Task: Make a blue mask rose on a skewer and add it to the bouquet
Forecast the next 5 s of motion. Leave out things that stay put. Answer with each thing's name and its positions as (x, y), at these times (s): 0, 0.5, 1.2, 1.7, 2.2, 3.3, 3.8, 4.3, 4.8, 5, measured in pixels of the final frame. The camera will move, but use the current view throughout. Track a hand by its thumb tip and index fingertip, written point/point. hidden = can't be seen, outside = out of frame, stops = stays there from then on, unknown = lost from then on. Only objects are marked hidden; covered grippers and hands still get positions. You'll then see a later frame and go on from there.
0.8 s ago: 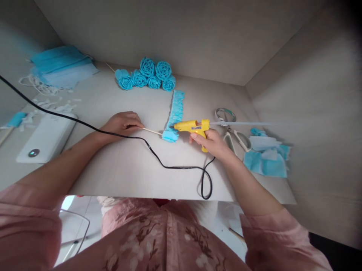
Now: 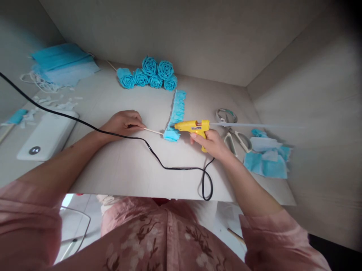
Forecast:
yellow hot glue gun: (196, 127) (196, 128) (202, 126) (200, 129) (213, 119) (202, 124) (198, 126) (198, 126) (202, 125) (204, 126)
right hand: (190, 134)/(193, 144) (190, 135)/(195, 145) (196, 134)/(202, 144) (194, 137)/(202, 146) (204, 126)/(203, 134) (194, 130)/(195, 140) (191, 133)/(194, 143) (190, 133)/(197, 143) (195, 134)/(202, 144) (196, 134)/(204, 144)

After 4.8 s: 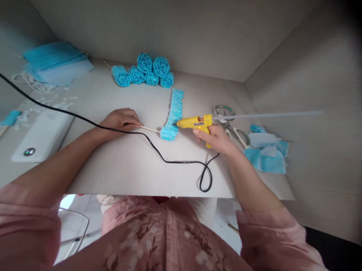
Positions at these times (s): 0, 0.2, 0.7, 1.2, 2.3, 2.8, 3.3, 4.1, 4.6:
yellow hot glue gun: (200, 122) (201, 123) (200, 125) (204, 125) (208, 113) (198, 112) (195, 112) (206, 107) (207, 116)
right hand: (192, 131)/(200, 141) (194, 131)/(202, 141) (194, 133)/(203, 142) (198, 133)/(205, 141) (202, 115)/(196, 120) (195, 111)/(186, 114) (192, 114)/(183, 114) (201, 110)/(193, 116) (205, 118)/(197, 125)

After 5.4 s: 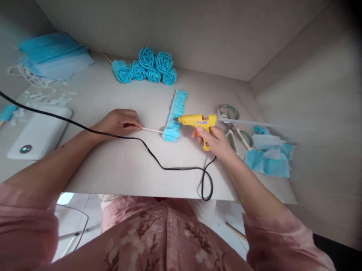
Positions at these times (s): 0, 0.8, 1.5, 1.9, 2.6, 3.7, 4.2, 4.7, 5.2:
yellow hot glue gun: (202, 122) (198, 124) (202, 124) (206, 123) (205, 124) (201, 125) (196, 128) stops
left hand: (140, 127)/(143, 129) (141, 128)/(142, 130) (142, 128)/(142, 130) (143, 129)/(143, 130) (143, 129)/(142, 130) (142, 127)/(143, 130) (141, 127)/(143, 130) (150, 121)/(155, 124) (158, 119)/(165, 124)
right hand: (195, 125)/(193, 137) (192, 128)/(193, 140) (195, 129)/(199, 142) (199, 130)/(204, 142) (199, 131)/(204, 142) (196, 132)/(198, 143) (191, 134)/(196, 143) (190, 133)/(193, 141) (192, 132)/(192, 141)

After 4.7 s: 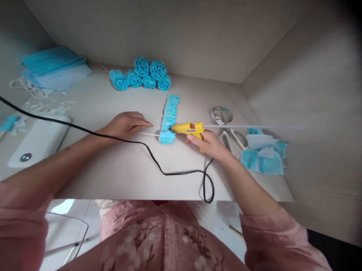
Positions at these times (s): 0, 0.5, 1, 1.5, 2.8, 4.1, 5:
left hand: (146, 126)/(151, 128) (155, 123)/(162, 129) (156, 123)/(162, 128) (158, 124)/(165, 129) (159, 127)/(164, 131) (157, 128)/(163, 132) (155, 120)/(154, 122)

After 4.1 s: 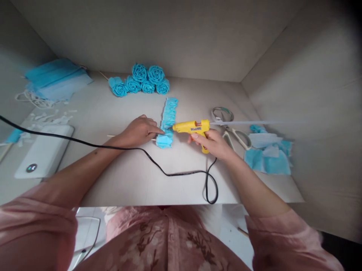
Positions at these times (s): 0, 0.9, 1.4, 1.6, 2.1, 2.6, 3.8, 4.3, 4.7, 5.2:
yellow hot glue gun: (196, 128) (189, 132) (193, 129) (194, 128) (195, 128) (193, 128) (197, 129) (195, 130) (191, 130) (196, 130)
left hand: (157, 131)/(163, 135) (155, 124)/(154, 126) (153, 125)/(149, 129) (150, 122)/(145, 128) (151, 122)/(152, 126) (154, 127)/(163, 129) stops

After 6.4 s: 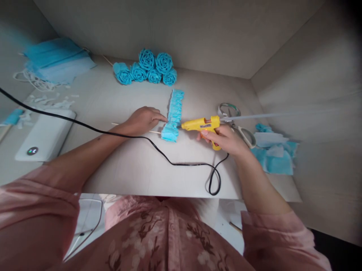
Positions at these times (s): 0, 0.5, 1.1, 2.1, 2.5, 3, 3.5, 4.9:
yellow hot glue gun: (206, 125) (199, 126) (198, 128) (202, 124) (206, 121) (209, 121) (201, 124) (210, 120)
right hand: (199, 131)/(199, 140) (193, 132)/(192, 139) (193, 135)/(191, 133) (195, 130)/(194, 135) (200, 128)/(198, 135) (202, 128)/(199, 135) (195, 131)/(192, 137) (202, 127)/(199, 132)

